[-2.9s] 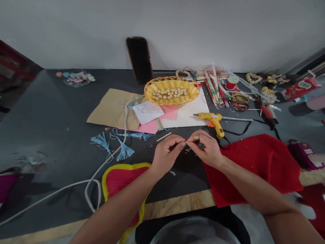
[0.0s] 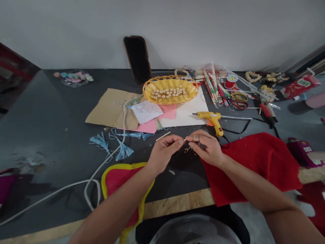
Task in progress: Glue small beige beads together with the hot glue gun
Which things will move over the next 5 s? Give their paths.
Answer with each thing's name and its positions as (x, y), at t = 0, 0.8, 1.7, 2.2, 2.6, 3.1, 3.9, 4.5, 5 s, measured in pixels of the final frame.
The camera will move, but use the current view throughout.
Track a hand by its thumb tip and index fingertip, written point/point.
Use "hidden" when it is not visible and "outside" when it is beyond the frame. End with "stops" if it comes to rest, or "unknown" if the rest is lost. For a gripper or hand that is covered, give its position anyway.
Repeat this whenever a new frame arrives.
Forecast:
yellow hot glue gun: (213, 119) (213, 119) (213, 119) (213, 119) (213, 119) (213, 119) (219, 111) (204, 133) (201, 138)
small cluster of glued beige beads: (185, 140) (187, 143) (186, 143) (187, 142) (185, 139) (182, 136) (172, 129) (167, 127) (168, 128)
left hand: (184, 141)/(184, 144) (186, 143)/(186, 146) (186, 143)/(186, 146) (186, 143)/(186, 146) (184, 140)/(184, 143) (182, 137)/(181, 140) (173, 131)/(173, 133) (167, 128)/(168, 129) (169, 129)/(169, 131)
right hand: (191, 143)/(185, 141) (190, 142)/(188, 144) (191, 143)/(189, 144) (191, 142)/(188, 143) (200, 134)/(196, 131) (210, 132)/(207, 133) (217, 123)/(217, 119) (200, 144)/(194, 140) (197, 149)/(193, 147)

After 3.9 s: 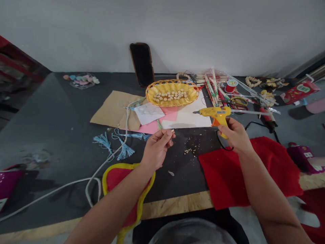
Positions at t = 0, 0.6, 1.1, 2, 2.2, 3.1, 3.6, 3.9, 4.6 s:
yellow hot glue gun: (219, 115) (202, 135) (199, 140) stops
left hand: (173, 133)/(173, 134) (168, 129)/(168, 131) (169, 130)/(170, 132) stops
right hand: (217, 125)/(217, 122) (200, 146)/(194, 142) (197, 151)/(193, 148) (197, 150)/(195, 151) (197, 150)/(194, 151) (198, 150)/(194, 151) (197, 150)/(195, 152) (198, 151)/(193, 150) (198, 151)/(197, 154)

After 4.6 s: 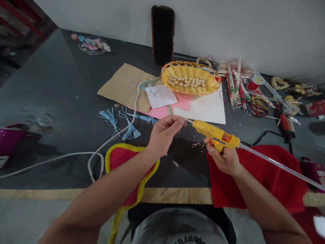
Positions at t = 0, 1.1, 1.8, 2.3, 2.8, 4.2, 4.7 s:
yellow hot glue gun: (218, 136) (218, 137) (221, 135) (230, 116) stops
small cluster of glued beige beads: (185, 119) (185, 119) (186, 120) (188, 120) (192, 127) (201, 139) (202, 141)
left hand: (185, 120)/(185, 122) (184, 120)/(185, 123) (185, 121)/(186, 123) (187, 122)/(186, 124) (190, 127)/(190, 129) (202, 140)/(200, 143) (203, 142)/(201, 145)
right hand: (210, 147)/(207, 150) (209, 147)/(205, 146) (211, 147)/(207, 143) (228, 122)/(226, 122) (228, 124)/(225, 122) (207, 143)/(208, 143) (205, 145)/(205, 144)

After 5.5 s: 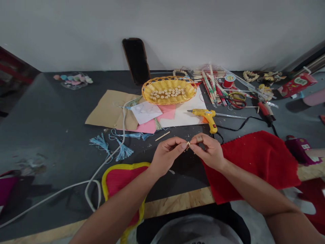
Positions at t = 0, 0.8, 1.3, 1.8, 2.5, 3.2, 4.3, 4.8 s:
small cluster of glued beige beads: (188, 144) (189, 145) (189, 145) (189, 144) (190, 146) (190, 146) (197, 152) (198, 148)
left hand: (187, 144)/(188, 147) (188, 146)/(188, 149) (188, 146)/(188, 149) (187, 146)/(188, 148) (188, 147)/(189, 149) (188, 146)/(189, 151) (181, 141)/(183, 143) (176, 138)/(173, 149)
right hand: (191, 145)/(191, 146) (191, 147)/(188, 143) (191, 146)/(189, 142) (191, 146)/(191, 147) (191, 148)/(189, 144) (191, 148)/(189, 146) (199, 152)/(199, 150) (199, 150)/(198, 148)

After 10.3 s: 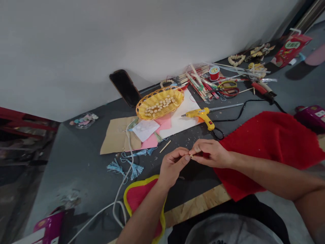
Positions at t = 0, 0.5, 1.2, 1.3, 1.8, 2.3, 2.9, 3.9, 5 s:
small cluster of glued beige beads: (191, 156) (191, 156) (190, 155) (190, 155) (190, 154) (187, 151) (180, 146) (188, 153) (177, 145)
left hand: (190, 156)/(191, 158) (190, 156)/(191, 158) (188, 156)/(190, 158) (188, 156)/(191, 157) (189, 156)/(190, 156) (186, 152)/(187, 152) (181, 148)/(182, 148) (188, 154)/(188, 155) (177, 147)/(178, 148)
right hand: (193, 158)/(192, 157) (193, 158)/(192, 157) (193, 157)/(191, 157) (193, 156)/(192, 157) (194, 151)/(188, 147) (202, 147)/(202, 152) (206, 145)/(207, 150) (200, 142)/(199, 145) (226, 124)/(225, 133)

